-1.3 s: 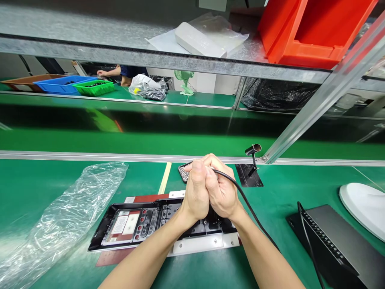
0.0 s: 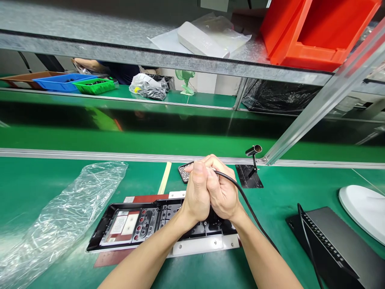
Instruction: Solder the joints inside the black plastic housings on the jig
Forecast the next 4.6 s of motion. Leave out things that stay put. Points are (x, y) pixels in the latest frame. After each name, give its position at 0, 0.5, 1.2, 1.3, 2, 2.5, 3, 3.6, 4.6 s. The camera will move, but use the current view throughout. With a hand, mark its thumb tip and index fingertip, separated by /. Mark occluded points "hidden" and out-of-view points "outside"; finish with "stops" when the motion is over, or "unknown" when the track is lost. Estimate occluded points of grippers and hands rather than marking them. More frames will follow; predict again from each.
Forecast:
left hand: (202, 161)/(215, 184) (202, 163)/(217, 182) (203, 165)/(213, 182) (203, 164)/(214, 182) (205, 165)/(216, 182) (205, 162)/(223, 183) stops

